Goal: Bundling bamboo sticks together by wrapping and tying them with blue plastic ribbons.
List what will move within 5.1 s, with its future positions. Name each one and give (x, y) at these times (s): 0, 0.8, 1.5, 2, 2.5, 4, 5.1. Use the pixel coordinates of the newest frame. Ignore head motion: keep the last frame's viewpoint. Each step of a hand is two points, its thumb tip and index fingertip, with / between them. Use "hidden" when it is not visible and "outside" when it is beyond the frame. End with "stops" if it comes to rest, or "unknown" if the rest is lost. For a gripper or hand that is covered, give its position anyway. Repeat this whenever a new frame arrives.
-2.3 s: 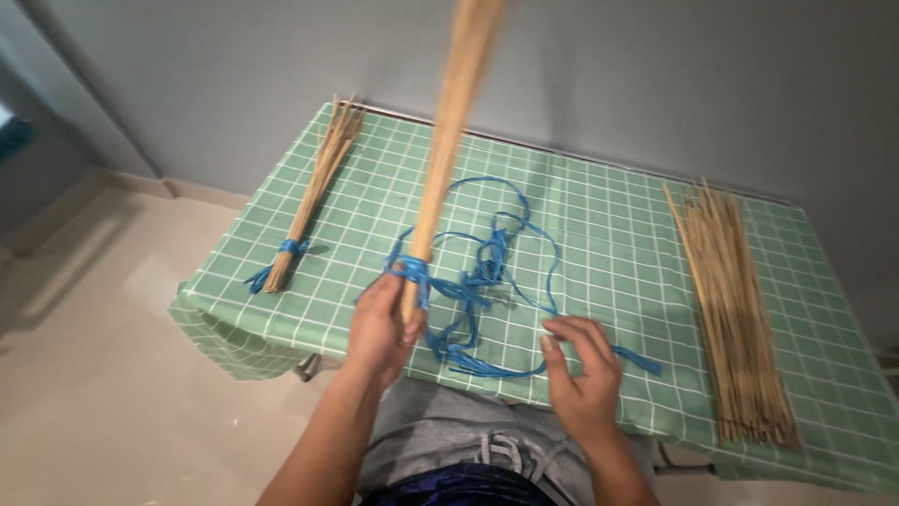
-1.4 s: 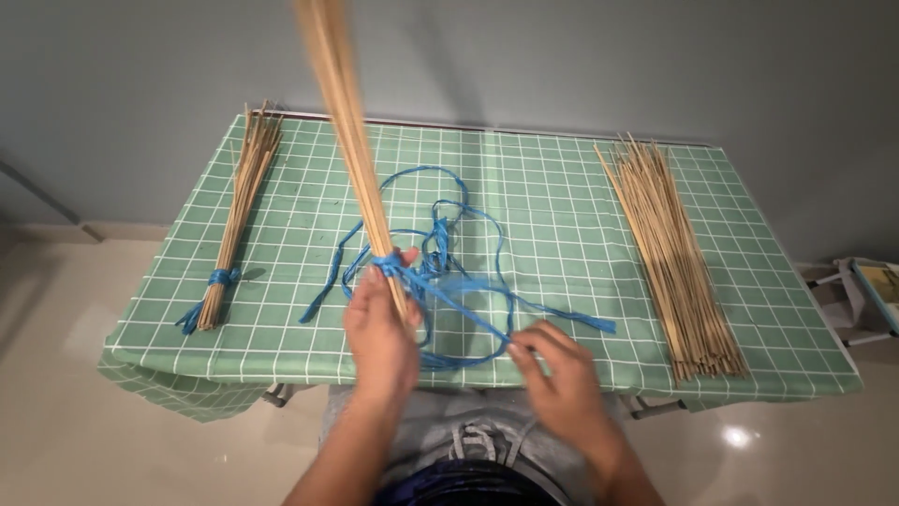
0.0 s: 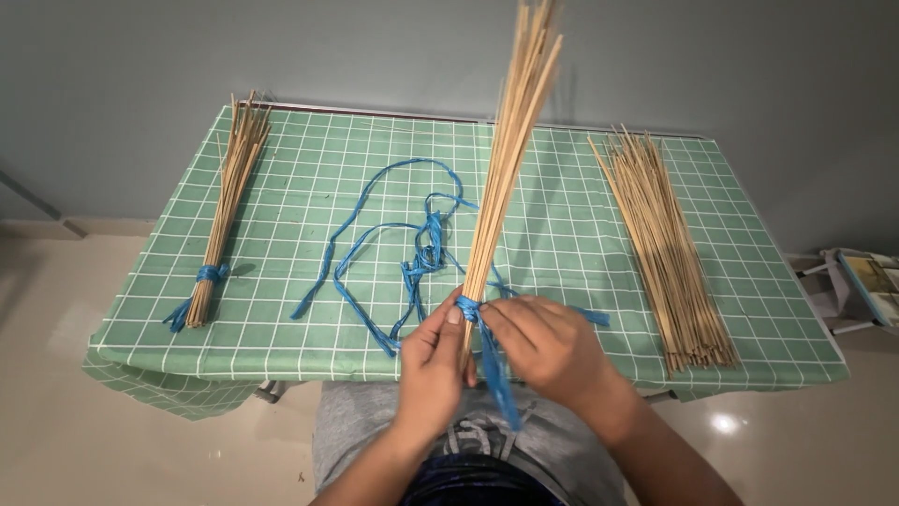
bundle of bamboo sticks: (506, 176) (517, 185) (543, 183) (494, 183) (484, 146) (645, 155) (727, 210)
blue plastic ribbon: (471, 309) (472, 308) (486, 311) (478, 298) (460, 293) (516, 304) (536, 262)
left hand: (460, 317)/(466, 287) (464, 313)/(486, 306) (484, 327)/(484, 304) (474, 305)/(475, 301) (441, 289)/(466, 281) (356, 297)/(365, 323) (471, 304)/(451, 253)
right hand: (485, 321)/(483, 312) (485, 327)/(483, 299) (497, 331)/(516, 341) (567, 290)/(562, 304) (600, 290)/(573, 254) (548, 246)/(562, 241) (583, 231)/(593, 231)

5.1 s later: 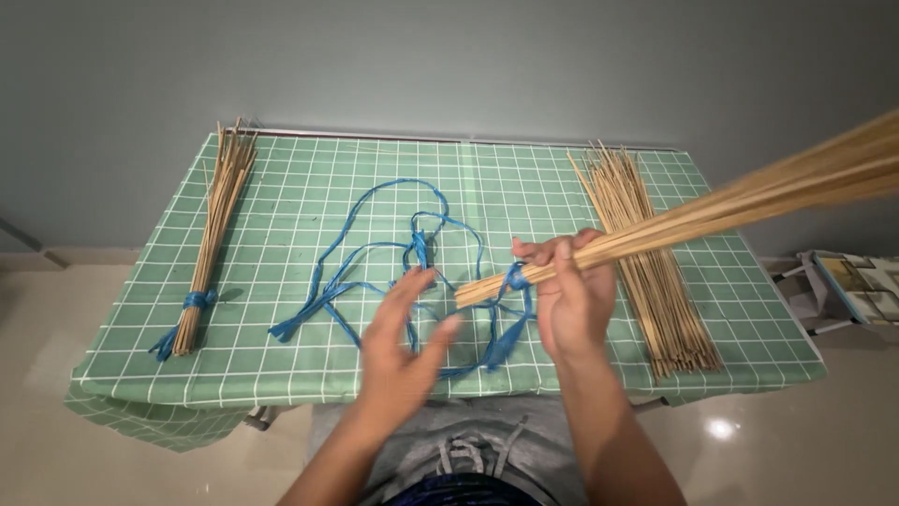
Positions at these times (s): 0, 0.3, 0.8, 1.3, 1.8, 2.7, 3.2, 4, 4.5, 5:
bundle of bamboo sticks: (688, 222) (678, 212) (664, 220) (634, 200) (605, 186) (596, 189) (567, 188) (545, 189) (500, 170) (511, 160)
blue plastic ribbon: (517, 277) (507, 301) (506, 285) (467, 310) (451, 270) (470, 264) stops
left hand: (456, 321)/(435, 272) (509, 319)/(513, 286) (456, 294)/(458, 251) (487, 314)/(489, 303) (455, 279)/(456, 246) (590, 281)/(571, 238) (559, 254)/(552, 261) (550, 267)/(540, 273) (534, 218)/(526, 258) (559, 217)/(555, 252)
right hand: (559, 246)/(568, 245) (552, 257)/(563, 254) (597, 228)/(610, 227) (564, 228)/(574, 224) (540, 216)/(553, 212) (532, 253)/(531, 244) (519, 298)/(518, 291) (484, 307)/(481, 301) (491, 306)/(486, 304) (539, 313)/(541, 307)

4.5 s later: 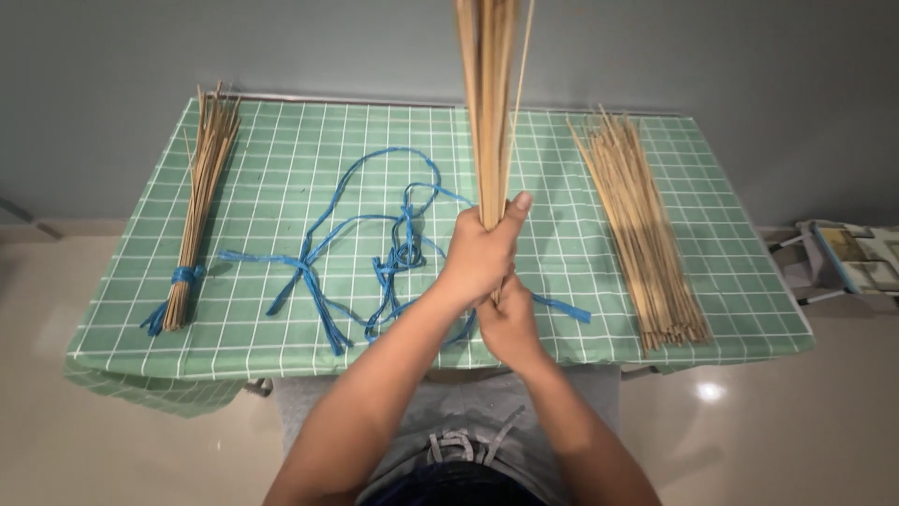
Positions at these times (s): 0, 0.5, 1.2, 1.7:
bundle of bamboo sticks: (492, 148) (504, 135) (636, 230) (633, 222)
left hand: (527, 199)/(518, 241) (554, 197)/(549, 234) (438, 298)/(417, 264) (421, 298)/(402, 262)
right hand: (483, 287)/(478, 284) (531, 295)/(534, 287) (665, 267)/(675, 265) (574, 272)/(587, 250)

